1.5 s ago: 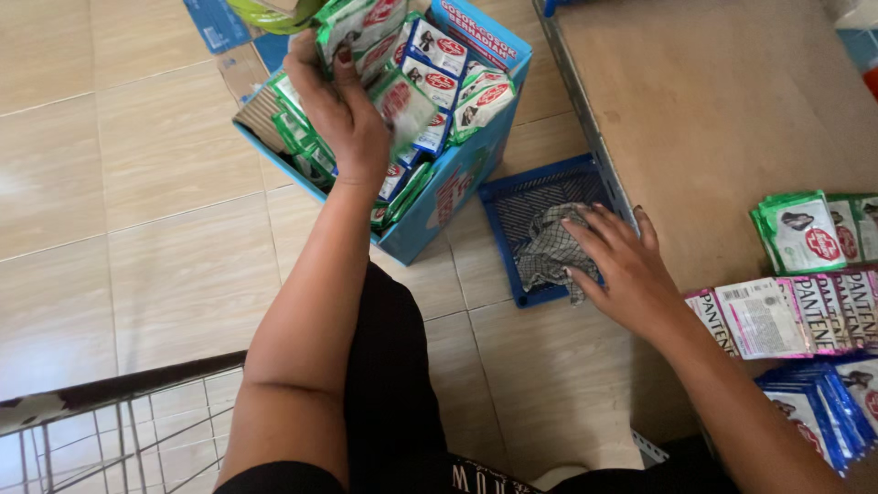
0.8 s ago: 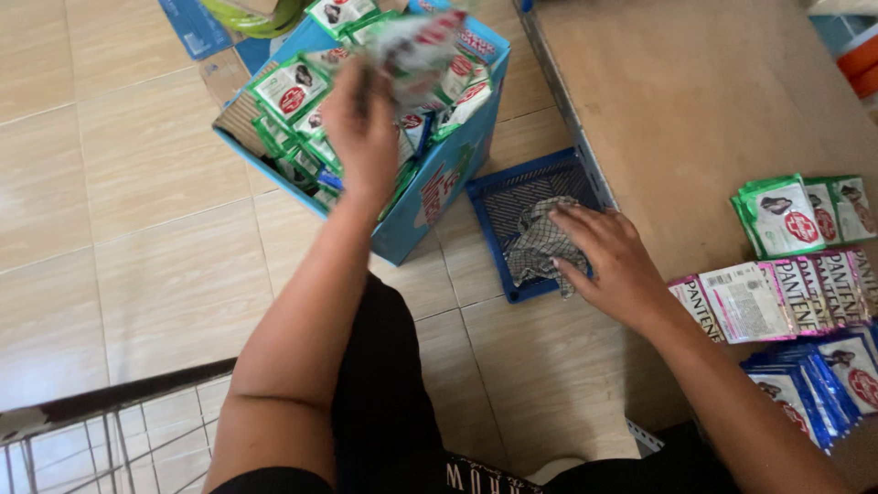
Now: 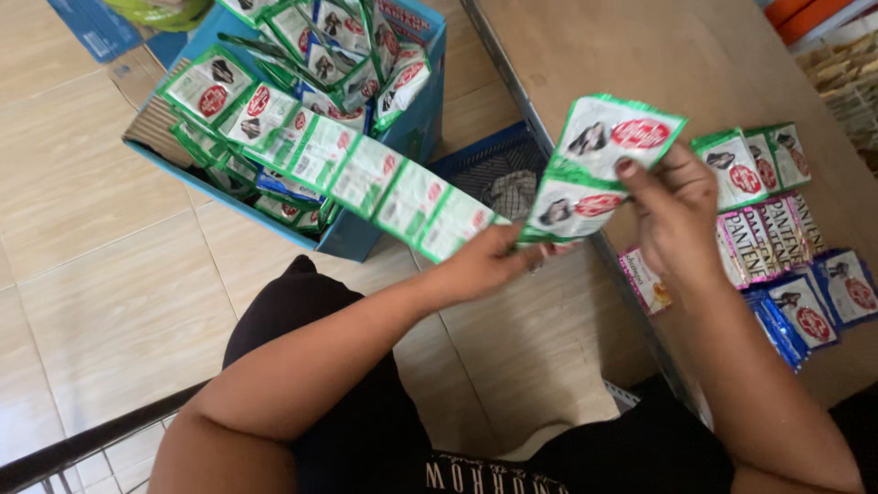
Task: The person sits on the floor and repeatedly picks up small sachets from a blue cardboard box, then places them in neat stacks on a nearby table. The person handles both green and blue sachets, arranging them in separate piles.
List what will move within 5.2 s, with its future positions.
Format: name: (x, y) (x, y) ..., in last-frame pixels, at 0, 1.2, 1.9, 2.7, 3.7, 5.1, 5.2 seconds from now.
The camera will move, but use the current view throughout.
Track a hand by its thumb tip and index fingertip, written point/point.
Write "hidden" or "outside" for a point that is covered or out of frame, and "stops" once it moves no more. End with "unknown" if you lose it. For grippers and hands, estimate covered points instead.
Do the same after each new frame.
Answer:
green Lifebuoy sachet strip: (446, 217) (579, 205) (521, 245) (579, 233) (565, 228) (581, 212) (586, 210)
left hand: (550, 256)/(552, 249) (531, 255)/(540, 253) (524, 237)/(495, 228) (549, 261)/(555, 276) (528, 269)/(537, 246) (520, 260)/(524, 245) (513, 258)/(516, 246)
right hand: (624, 166)/(631, 143) (712, 143)/(744, 114) (540, 248)/(543, 236) (619, 182)/(628, 173) (585, 229)/(588, 208) (595, 218)/(603, 170) (600, 217)/(609, 168)

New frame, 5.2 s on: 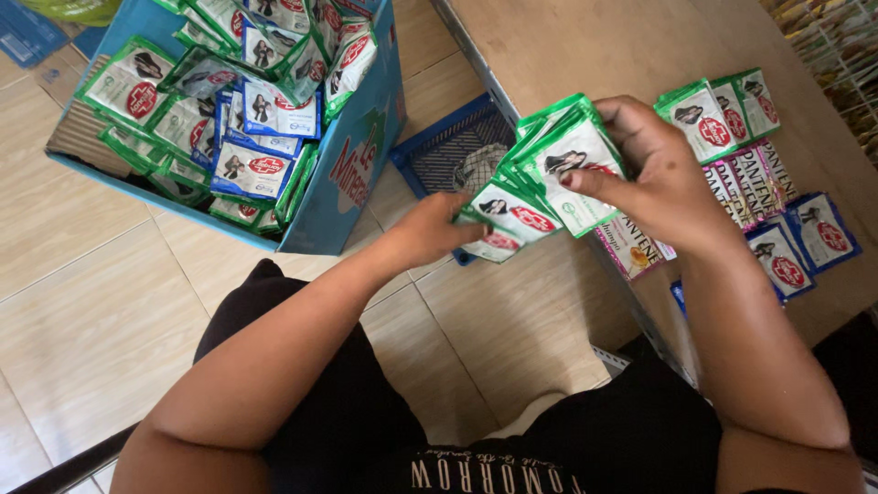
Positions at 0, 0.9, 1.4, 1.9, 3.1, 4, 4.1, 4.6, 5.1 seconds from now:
green Lifebuoy sachet strip: (551, 176) (511, 213) (498, 208) (537, 186) (562, 152) (643, 143) (646, 137) (642, 124) (646, 144)
left hand: (483, 233)/(486, 221) (473, 192)/(500, 179) (504, 215)/(463, 150) (463, 200)/(459, 196) (480, 196)/(454, 149) (499, 222)/(489, 184) (500, 223)/(488, 184) (493, 222)/(481, 183) (321, 66)/(281, 13)
right hand: (564, 181)/(570, 128) (520, 236)/(493, 167) (502, 235)/(505, 154) (558, 191)/(547, 143) (555, 172)/(585, 122) (638, 166)/(685, 109) (630, 168)/(678, 103) (612, 146)/(634, 95) (507, 199)/(512, 131)

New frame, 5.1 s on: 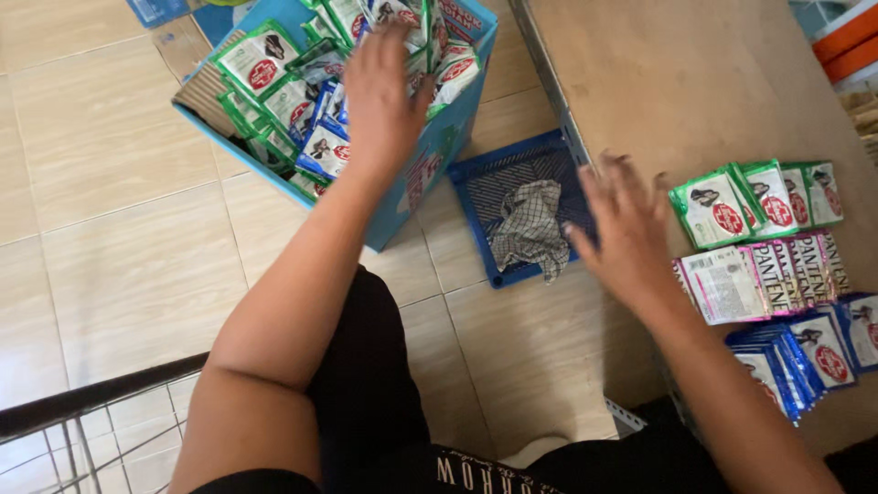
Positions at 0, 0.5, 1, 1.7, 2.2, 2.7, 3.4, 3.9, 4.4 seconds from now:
green Lifebuoy sachet strip: (412, 38) (414, 41) (573, 212) (569, 231) (565, 220) (574, 216) (578, 226) (556, 214) (573, 230)
left hand: (428, 84)/(410, 35) (422, 76)/(417, 61) (557, 211)/(555, 192) (550, 225)/(549, 198) (552, 204)/(547, 202) (562, 217)/(550, 199) (522, 184)/(563, 198) (535, 188)/(541, 178) (553, 213)/(563, 200)
right hand: (567, 230)/(586, 169) (548, 236)/(559, 178) (597, 220)/(613, 157) (588, 238)/(580, 205) (612, 195)/(603, 179) (597, 208)/(604, 179) (612, 217)/(622, 190) (568, 263)/(575, 226) (591, 216)/(601, 180)

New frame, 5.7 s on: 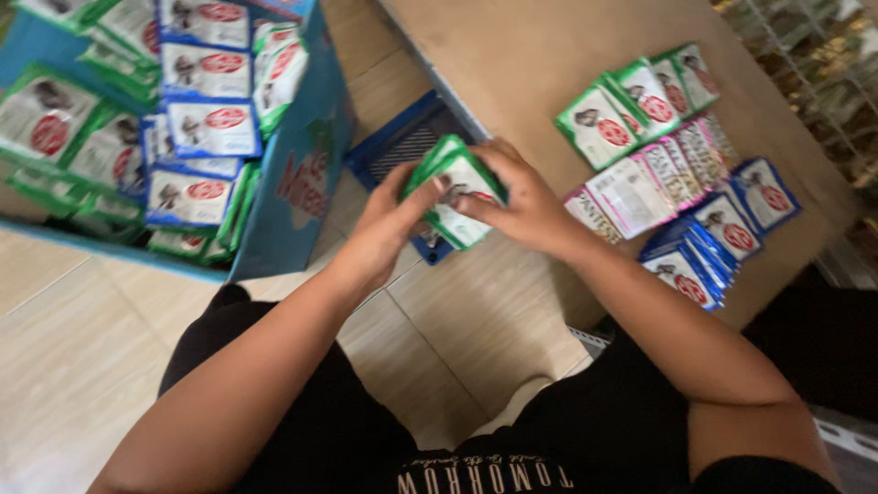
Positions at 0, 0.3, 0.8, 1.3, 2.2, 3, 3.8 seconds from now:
green Lifebuoy sachet strip: (598, 126) (598, 126) (598, 126) (604, 107) (642, 116) (631, 100) (645, 116)
green Lifebuoy sachet strip: (457, 192) (469, 204) (555, 139) (579, 152) (613, 144) (613, 141) (607, 130)
pink Pantene sachet bundle: (628, 196) (628, 196) (628, 196) (628, 196) (628, 196) (628, 196) (643, 219)
left hand: (432, 180)/(442, 169) (449, 196)/(440, 175) (465, 228)/(458, 199) (586, 197)/(562, 105) (622, 182)/(594, 102) (623, 183)/(588, 101) (584, 145)/(580, 98)
right hand: (457, 202)/(458, 148) (467, 207)/(465, 152) (554, 149)/(576, 91) (586, 129)/(602, 87) (667, 119)/(686, 107) (628, 96)/(636, 63) (605, 151)/(609, 146)

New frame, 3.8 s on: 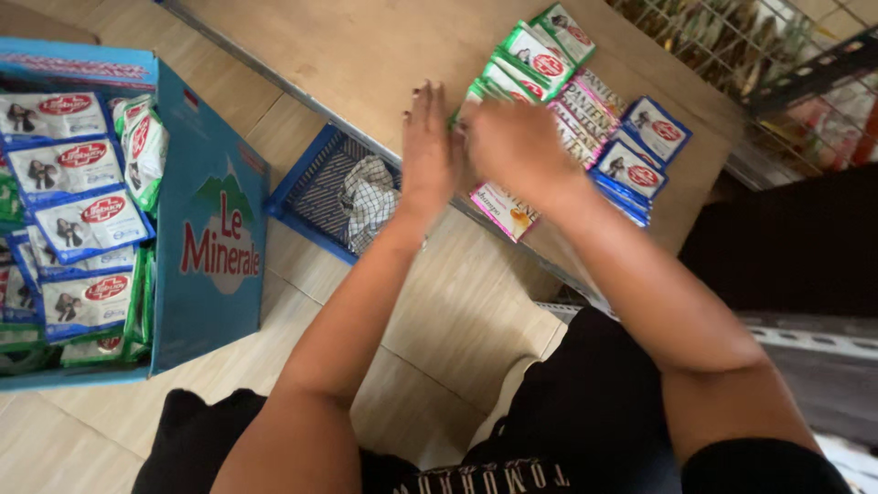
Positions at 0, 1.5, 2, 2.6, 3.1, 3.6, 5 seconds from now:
green Lifebuoy sachet strip: (473, 107) (491, 126) (490, 128) (491, 128) (483, 124) (452, 133) (452, 133)
blue Lifebuoy sachet strip: (71, 172) (71, 172) (71, 172) (71, 172) (71, 172) (71, 172) (44, 169)
pink Pantene sachet bundle: (519, 196) (538, 153) (538, 145) (549, 131) (544, 120) (541, 118) (538, 140)
left hand: (459, 129)/(436, 84) (491, 162)/(479, 102) (489, 164)/(478, 104) (491, 160)/(469, 97) (490, 158)/(461, 96) (495, 149)/(458, 81) (49, 173)/(16, 179)
right hand: (472, 134)/(475, 127) (527, 196)/(544, 159) (536, 175)/(548, 144) (558, 150)/(566, 128) (546, 163)/(557, 130) (536, 152)/(555, 121) (416, 250)/(385, 199)

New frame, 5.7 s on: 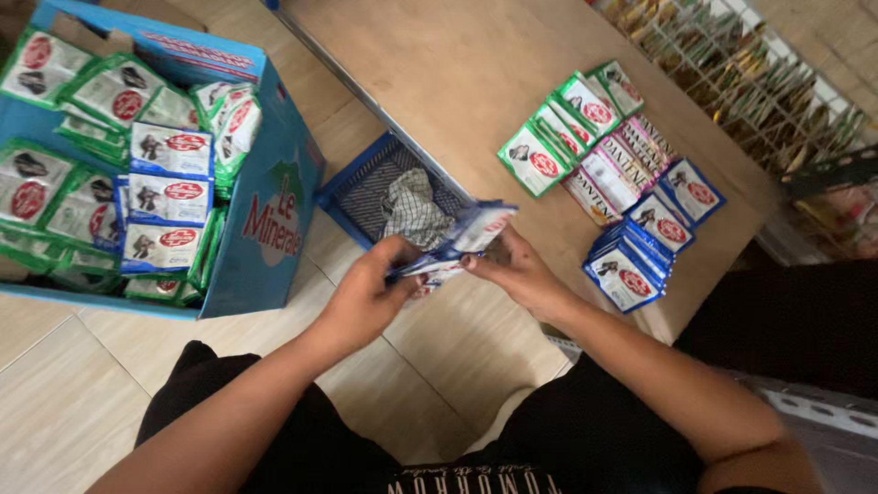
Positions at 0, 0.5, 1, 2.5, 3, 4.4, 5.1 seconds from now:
blue Lifebuoy sachet strip: (453, 247) (450, 259) (462, 265) (482, 280) (467, 272) (473, 278) (495, 271)
left hand: (422, 279)/(416, 264) (429, 269)/(432, 257) (439, 271)/(444, 272) (454, 309)/(457, 288) (434, 260)/(443, 262) (441, 256)/(456, 249) (439, 286)/(436, 252)
right hand: (472, 258)/(471, 215) (473, 260)/(489, 207) (471, 278)/(478, 217) (511, 252)/(511, 242) (498, 263)/(494, 239) (481, 278)/(478, 241) (505, 265)/(498, 234)

